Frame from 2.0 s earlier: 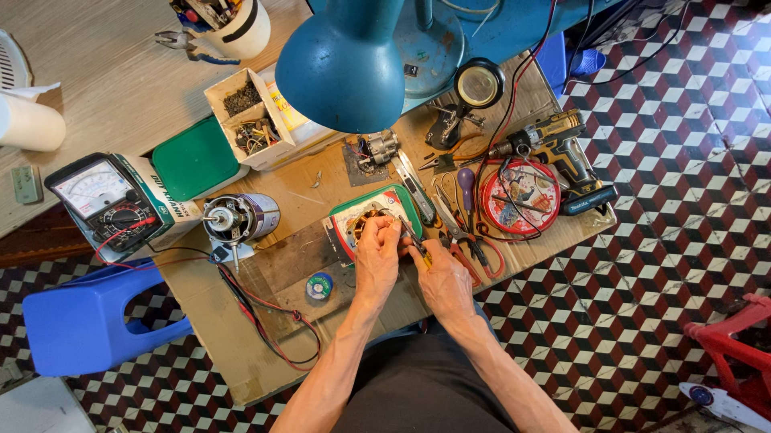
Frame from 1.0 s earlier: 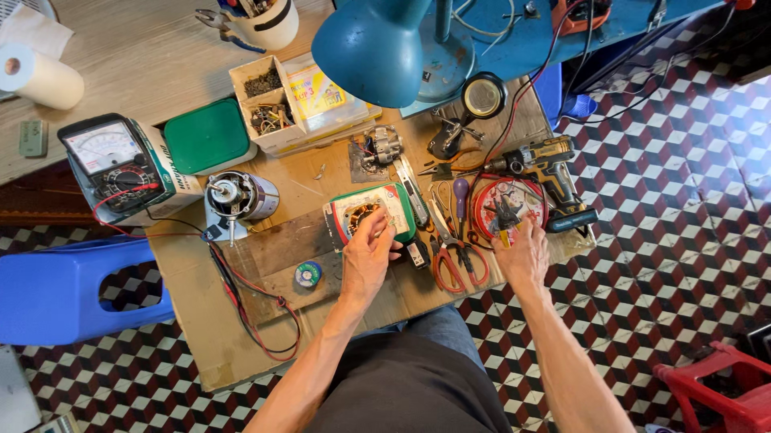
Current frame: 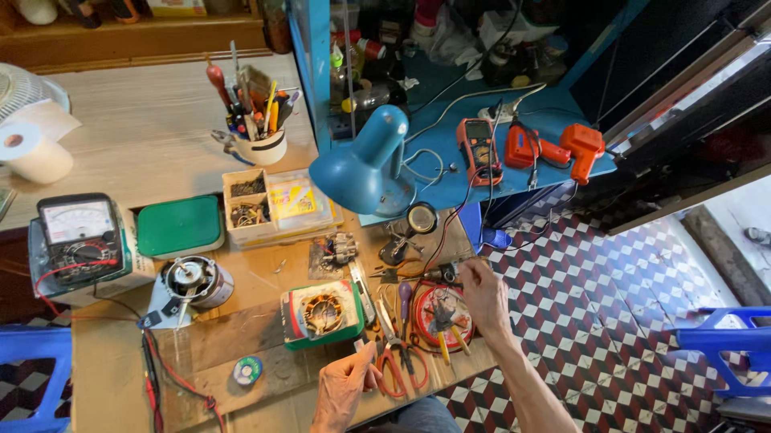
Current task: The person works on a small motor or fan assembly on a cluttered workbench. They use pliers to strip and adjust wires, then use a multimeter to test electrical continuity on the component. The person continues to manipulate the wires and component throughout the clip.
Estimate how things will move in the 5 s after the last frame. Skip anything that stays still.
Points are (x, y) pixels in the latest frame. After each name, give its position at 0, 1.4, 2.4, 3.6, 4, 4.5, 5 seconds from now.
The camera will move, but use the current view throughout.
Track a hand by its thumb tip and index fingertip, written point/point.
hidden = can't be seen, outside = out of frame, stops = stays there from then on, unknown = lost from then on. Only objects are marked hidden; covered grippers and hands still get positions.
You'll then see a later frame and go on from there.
red test probe with lead: (418, 315) (418, 315) (418, 315) (418, 315) (418, 315) (449, 321) (423, 279)
orange digital multimeter: (479, 152) (487, 124) (492, 127) (483, 133) (481, 134) (481, 134) (480, 125)
left hand: (370, 347)/(375, 376) (495, 202)/(462, 163) (493, 200)/(465, 164) (483, 196)/(462, 159) (481, 198)/(460, 159) (468, 190)/(461, 168) (439, 258)/(439, 258)
right hand: (463, 267)/(463, 267) (488, 150)/(496, 148) (498, 143)/(500, 144) (484, 141)/(494, 142) (485, 144)/(484, 139) (488, 147)/(480, 137) (492, 141)/(484, 135)

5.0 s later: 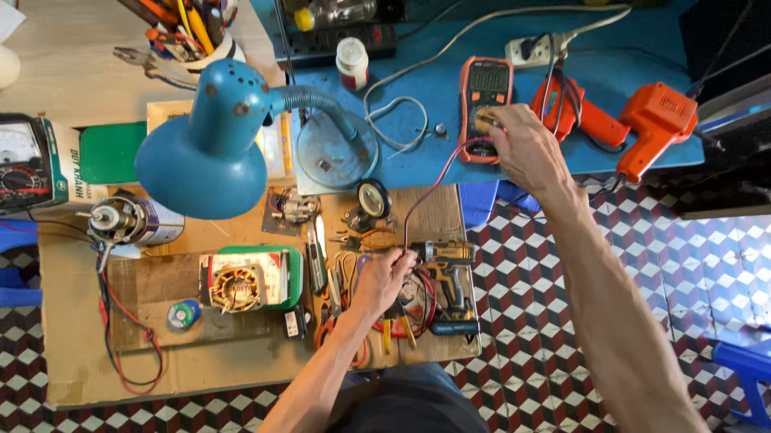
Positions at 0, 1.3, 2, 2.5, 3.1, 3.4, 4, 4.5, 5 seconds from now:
red test probe with lead: (407, 259) (430, 290) (353, 325) (319, 340) (334, 325) (322, 312) (331, 314) stops
black test probe with lead: hidden (425, 301) (333, 352) (285, 376) (254, 357) (257, 353) (282, 345) (283, 343) (278, 336)
orange digital multimeter: (485, 108) (518, 112) stops
left hand: (409, 257)/(412, 255) (376, 338)/(372, 337) outside (262, 366)/(275, 349) (251, 344)/(266, 326) (252, 340)/(267, 323) (269, 326)/(281, 311) (270, 321)/(280, 307) (274, 321)/(284, 308)
right hand: (494, 132)/(487, 122) (544, 260)/(518, 272) (336, 358)/(326, 361) (293, 378)/(289, 368) (310, 325)/(306, 310) (292, 320)/(289, 300) (300, 311)/(297, 299) stops

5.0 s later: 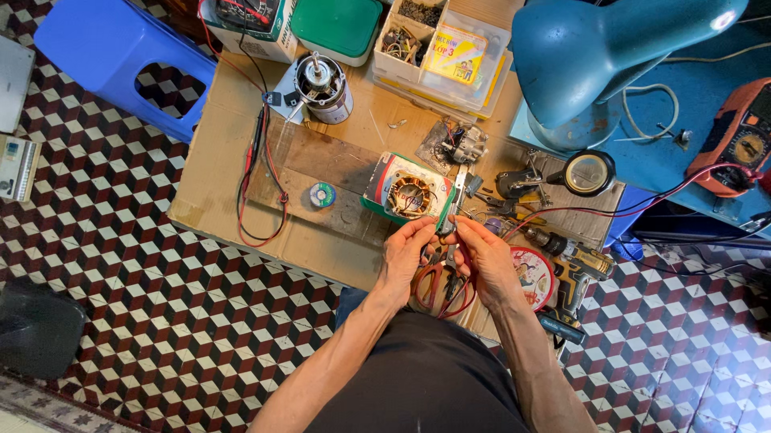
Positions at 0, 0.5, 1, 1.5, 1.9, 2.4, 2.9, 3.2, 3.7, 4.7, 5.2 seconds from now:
red test probe with lead: (465, 248) (458, 247) (454, 247) (453, 248) (459, 258) (448, 256) (454, 257) (453, 255) (461, 250) (458, 241) (452, 239)
black test probe with lead: (423, 244) (425, 247) (426, 247) (425, 241) (415, 238) (405, 239) (408, 239) (407, 238) (425, 239) stops
left hand: (430, 228)/(434, 222) (431, 230)/(432, 224) (430, 230)/(433, 224) (427, 231)/(432, 224) (423, 232)/(426, 222) (412, 234)/(413, 226) (413, 235)/(414, 228) (413, 236)/(413, 227) (429, 230)/(433, 224) stops
right hand: (465, 226)/(452, 218) (458, 227)/(447, 215) (452, 227)/(441, 217) (451, 226)/(441, 217) (459, 233)/(448, 221) (448, 239)/(437, 228) (452, 239)/(441, 226) (452, 238)/(442, 226) (456, 226)/(448, 213) (452, 219)/(444, 209) (450, 218)/(441, 209)

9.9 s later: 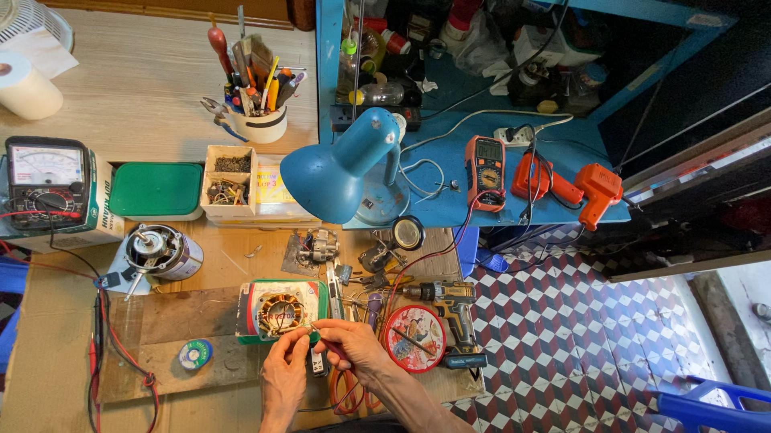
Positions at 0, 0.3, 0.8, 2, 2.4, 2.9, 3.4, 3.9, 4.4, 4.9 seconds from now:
red test probe with lead: (334, 348) (333, 347) (334, 347) (342, 289) (356, 300) (360, 334) (361, 340) (360, 339) (353, 328) (333, 310)
black test probe with lead: (302, 345) (302, 346) (303, 346) (245, 355) (262, 372) (303, 365) (304, 363) (303, 362) (300, 348) (304, 347)
left hand: (303, 339)/(304, 332) (303, 340)/(303, 332) (304, 339)/(305, 332) (242, 341)/(251, 339) (264, 360)/(274, 360) (295, 351)/(309, 334) (302, 333)/(311, 327) (304, 332)/(312, 329) (306, 331)/(312, 329) (311, 332)/(313, 330)
right hand: (326, 332)/(313, 327) (325, 332)/(313, 327) (326, 331)/(314, 326) (329, 277)/(322, 274) (348, 294)/(340, 287) (354, 320)/(346, 311) (355, 324)/(344, 319) (353, 322)/(343, 318) (345, 312)/(335, 306) (316, 313)/(309, 305)

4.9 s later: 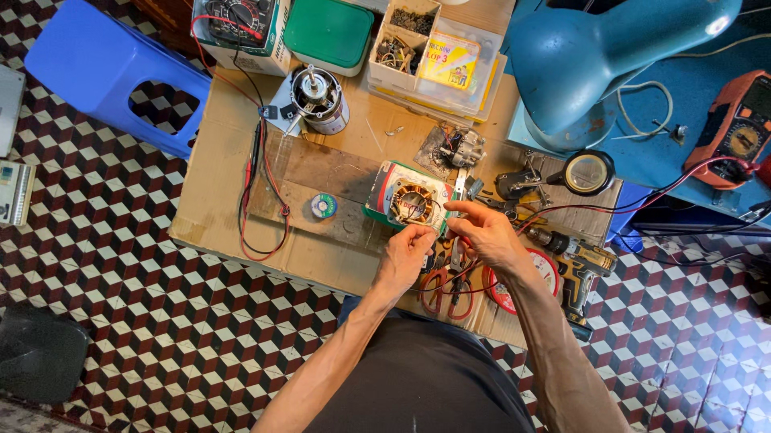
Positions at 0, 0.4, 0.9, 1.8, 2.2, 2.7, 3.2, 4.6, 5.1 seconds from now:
black test probe with lead: (420, 245) (421, 244) (413, 243) (402, 238) stops
left hand: (432, 235)/(434, 233) (432, 236)/(433, 237) (423, 236)/(427, 236) (411, 235)/(415, 233) (411, 231)/(411, 229) (413, 228)/(413, 225) (409, 228)/(409, 225) stops

